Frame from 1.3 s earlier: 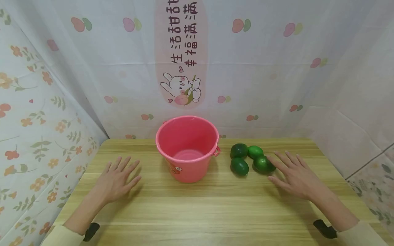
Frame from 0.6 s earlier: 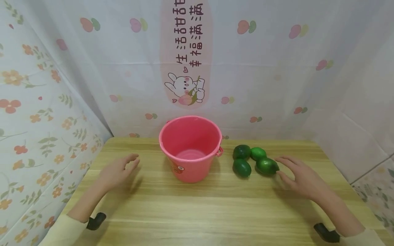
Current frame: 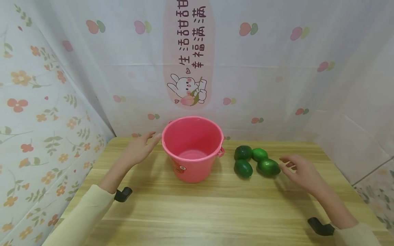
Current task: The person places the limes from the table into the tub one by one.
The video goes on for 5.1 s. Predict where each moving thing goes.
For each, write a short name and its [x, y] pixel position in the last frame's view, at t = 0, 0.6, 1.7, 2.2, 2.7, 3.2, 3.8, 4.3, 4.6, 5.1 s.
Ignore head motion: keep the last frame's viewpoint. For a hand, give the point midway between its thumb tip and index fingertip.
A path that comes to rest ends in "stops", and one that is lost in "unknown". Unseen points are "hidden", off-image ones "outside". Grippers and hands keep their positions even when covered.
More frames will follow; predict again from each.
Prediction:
green lime: [268, 167] [268, 167] [270, 166] [273, 164] [272, 159] [268, 157] [263, 154] [256, 152] [253, 148] [246, 143]
right hand: [282, 163] [272, 168] [272, 166] [275, 164] [274, 161] [271, 158] [266, 155] [260, 153] [257, 149] [250, 145]

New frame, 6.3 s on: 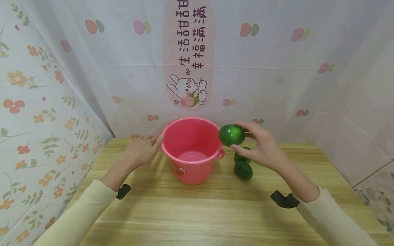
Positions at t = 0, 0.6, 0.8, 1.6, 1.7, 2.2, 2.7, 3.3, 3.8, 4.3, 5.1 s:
green lime: [231, 135] [222, 131] [218, 130] [200, 151] [201, 155] stops
right hand: [235, 138] [225, 134] [221, 132] [208, 131] [210, 131] [231, 133] [245, 147] [244, 168] [242, 171] [243, 171] [246, 170]

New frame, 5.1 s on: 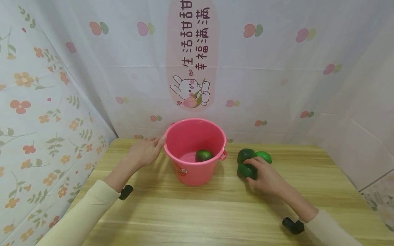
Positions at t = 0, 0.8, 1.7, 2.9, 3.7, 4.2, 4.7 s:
dark green lime: [247, 172] [251, 163] [252, 150] [234, 139] [209, 137] [192, 157] [192, 157]
right hand: [248, 172] [253, 164] [255, 152] [237, 141] [212, 138] [214, 136] [227, 138]

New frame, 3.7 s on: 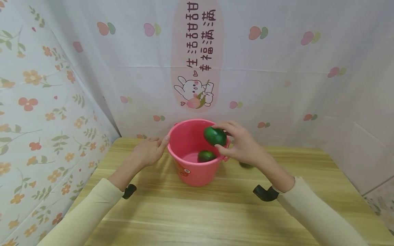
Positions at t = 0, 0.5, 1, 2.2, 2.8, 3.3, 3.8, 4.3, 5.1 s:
dark green lime: [215, 137] [198, 156] stops
right hand: [216, 139] [217, 137] [231, 138] [246, 144] [248, 146] [248, 149] [247, 153] [245, 157] [245, 159]

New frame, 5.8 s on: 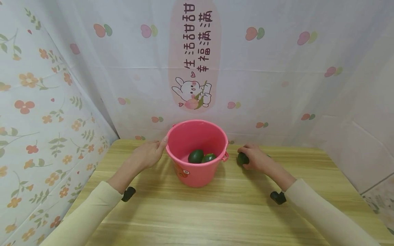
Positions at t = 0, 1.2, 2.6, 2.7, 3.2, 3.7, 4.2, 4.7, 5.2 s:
dark green lime: [243, 159] [246, 156] [248, 154] [248, 154] [249, 153] [251, 152] [251, 151] [251, 149] [249, 148]
right hand: [243, 160] [245, 158] [246, 156] [246, 155] [247, 155] [248, 155] [249, 154] [249, 152] [247, 151]

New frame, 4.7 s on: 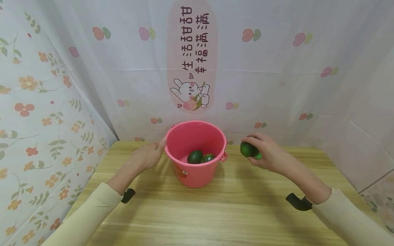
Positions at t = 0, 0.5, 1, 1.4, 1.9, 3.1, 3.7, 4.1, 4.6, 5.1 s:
dark green lime: [249, 149] [247, 148] [243, 145] [239, 144] [234, 141] [218, 141] [210, 140] [209, 140] [198, 150] [187, 160]
right hand: [248, 152] [245, 151] [240, 149] [237, 148] [231, 146] [214, 145] [207, 144] [205, 143] [216, 141] [236, 143]

